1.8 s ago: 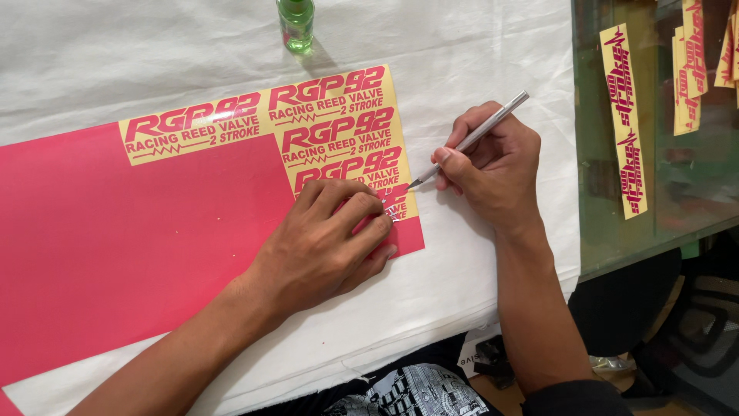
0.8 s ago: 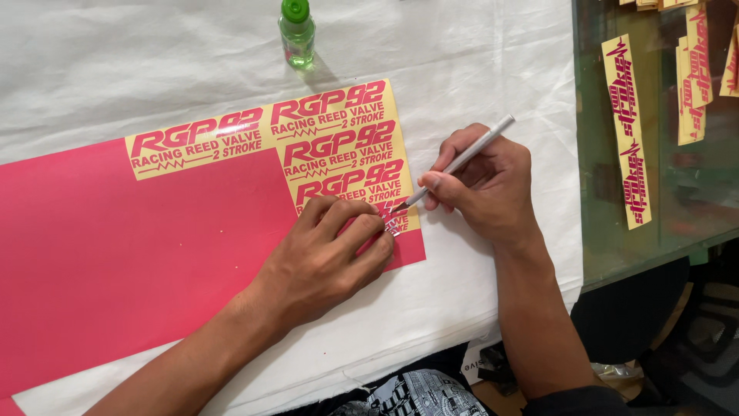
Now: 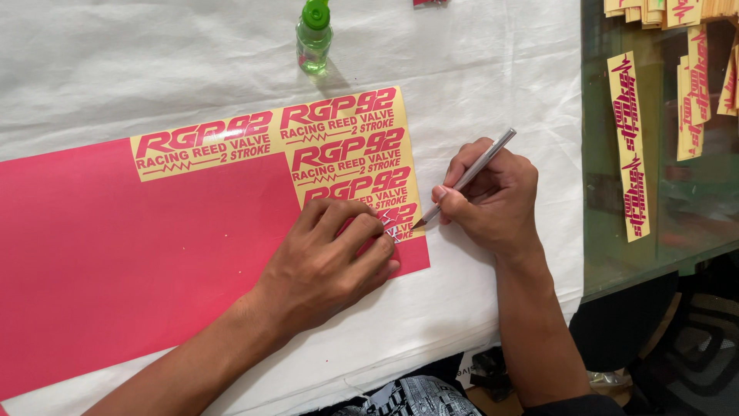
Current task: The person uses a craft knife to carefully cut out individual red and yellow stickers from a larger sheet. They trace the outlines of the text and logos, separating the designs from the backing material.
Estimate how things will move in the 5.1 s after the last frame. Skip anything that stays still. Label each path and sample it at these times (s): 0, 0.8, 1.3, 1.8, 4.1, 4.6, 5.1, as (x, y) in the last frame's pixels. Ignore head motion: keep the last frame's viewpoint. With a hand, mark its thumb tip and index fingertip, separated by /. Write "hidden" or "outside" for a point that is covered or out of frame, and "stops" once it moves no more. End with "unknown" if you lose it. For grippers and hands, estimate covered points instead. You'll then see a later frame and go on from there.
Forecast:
silver craft knife: (466, 178) (471, 172) (463, 165) (478, 164) hidden hidden outside
left hand: (406, 259)/(378, 254) (407, 262)/(377, 250) (406, 262)/(374, 251) (405, 263)/(371, 249) (394, 265)/(370, 251) (401, 264)/(375, 250) (390, 260)/(363, 257)
right hand: (434, 194)/(454, 191) (437, 184)/(457, 185) (430, 176)/(450, 179) (446, 171)/(466, 177) unknown

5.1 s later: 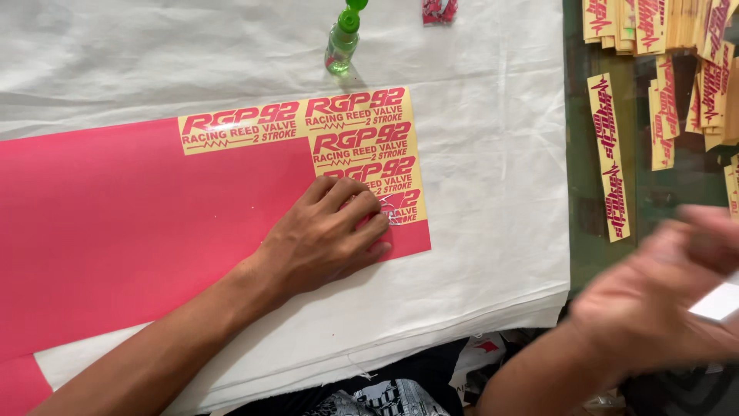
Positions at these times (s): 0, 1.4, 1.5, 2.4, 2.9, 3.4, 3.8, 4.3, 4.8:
silver craft knife: (716, 303) (468, 163) (463, 158) (455, 161) (458, 163) (456, 160) (455, 164) (452, 162) (455, 170)
right hand: (654, 243)/(698, 242) (439, 179)/(463, 163) (431, 179)/(449, 157) (425, 172)/(445, 170) (428, 172)/(452, 166) (427, 170)/(449, 166) (426, 177)/(446, 171) (425, 171)/(446, 169) (424, 180)/(447, 179)

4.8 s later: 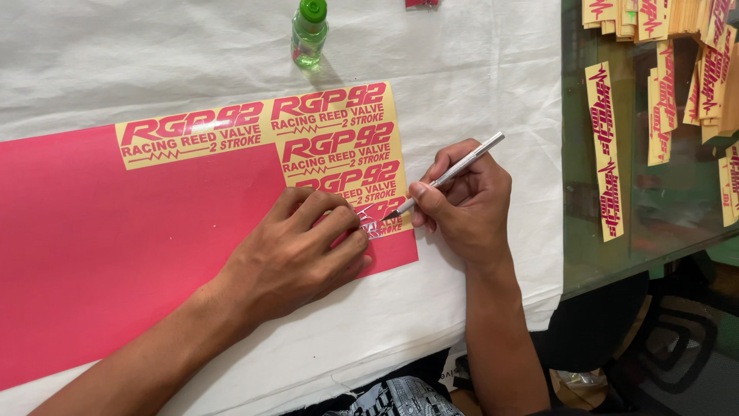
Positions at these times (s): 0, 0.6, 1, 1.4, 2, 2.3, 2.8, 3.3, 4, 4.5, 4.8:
silver craft knife: (447, 176) (428, 181) (452, 174) (453, 189) (455, 189) (453, 189) (453, 192) (450, 189) (447, 192) (449, 196) (450, 198)
right hand: (413, 187)/(438, 185) (392, 193)/(417, 194) (418, 181)/(443, 182) (419, 200)/(443, 201) (422, 199)/(444, 197) (420, 199)/(441, 198) (419, 203)/(442, 201) (415, 199)/(438, 201) (414, 203)/(434, 203) stops

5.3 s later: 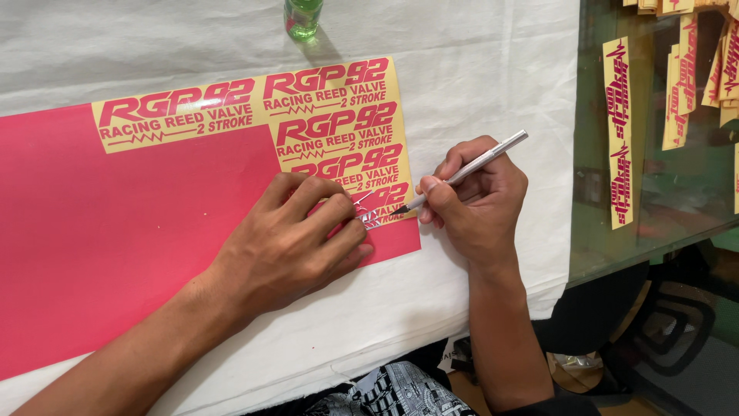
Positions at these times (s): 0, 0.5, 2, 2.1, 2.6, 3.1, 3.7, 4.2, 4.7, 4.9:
silver craft knife: (464, 172) (455, 171) (459, 176) (455, 178) (454, 175) (447, 183) (458, 165) (453, 165) (459, 171) (466, 168)
right hand: (427, 181)/(449, 183) (418, 177)/(441, 181) (423, 186)/(446, 186) (418, 185)/(442, 189) (418, 183)/(439, 187) (411, 194)/(432, 194) (425, 170)/(446, 174) (420, 168)/(443, 173) (424, 178)/(448, 180) (432, 172)/(455, 176)

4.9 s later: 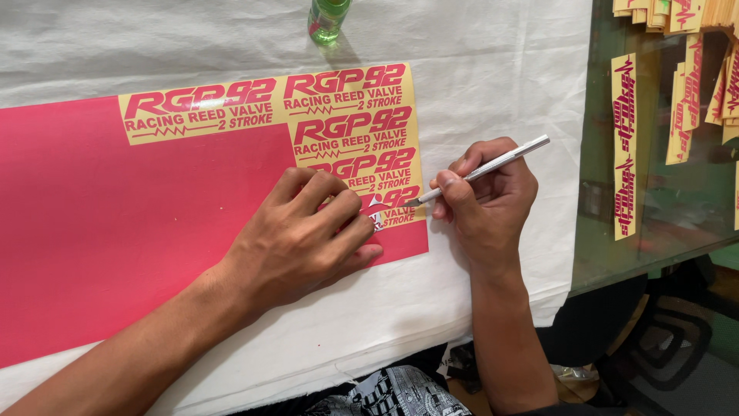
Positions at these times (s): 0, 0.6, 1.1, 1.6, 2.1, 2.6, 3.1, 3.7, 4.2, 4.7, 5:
silver craft knife: (477, 173) (464, 184) (483, 173) (467, 186) (463, 189) (465, 184) (471, 179) (455, 181) stops
strip of excess red vinyl: (375, 216) (374, 215) (371, 217) (370, 217) (370, 218) (369, 218) (359, 223) (354, 222) stops
left hand: (391, 247)/(352, 236) (391, 248)/(352, 235) (391, 250)/(349, 233) (387, 254)/(343, 232) (391, 251)/(346, 227) (394, 253)/(346, 224) (350, 255)/(331, 253) (350, 250)/(322, 254) stops
right hand: (444, 176)/(466, 181) (429, 189)/(452, 194) (452, 175)/(468, 180) (436, 185)/(454, 192) (431, 188)/(451, 196) (431, 186)/(452, 193) (438, 183)/(458, 188) (423, 179)/(443, 188) stops

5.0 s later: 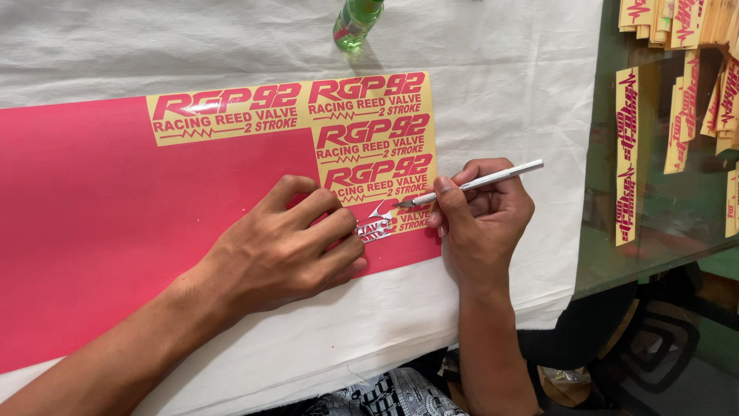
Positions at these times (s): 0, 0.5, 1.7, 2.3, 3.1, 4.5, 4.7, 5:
silver craft knife: (470, 186) (470, 192) (474, 196) (474, 195) (461, 194) (470, 206) (472, 204) (465, 204)
right hand: (441, 183)/(459, 192) (440, 194)/(458, 199) (444, 194)/(461, 205) (444, 195)/(462, 203) (430, 194)/(449, 199) (438, 206)/(458, 214) (438, 205)/(458, 212) (431, 204)/(449, 211)

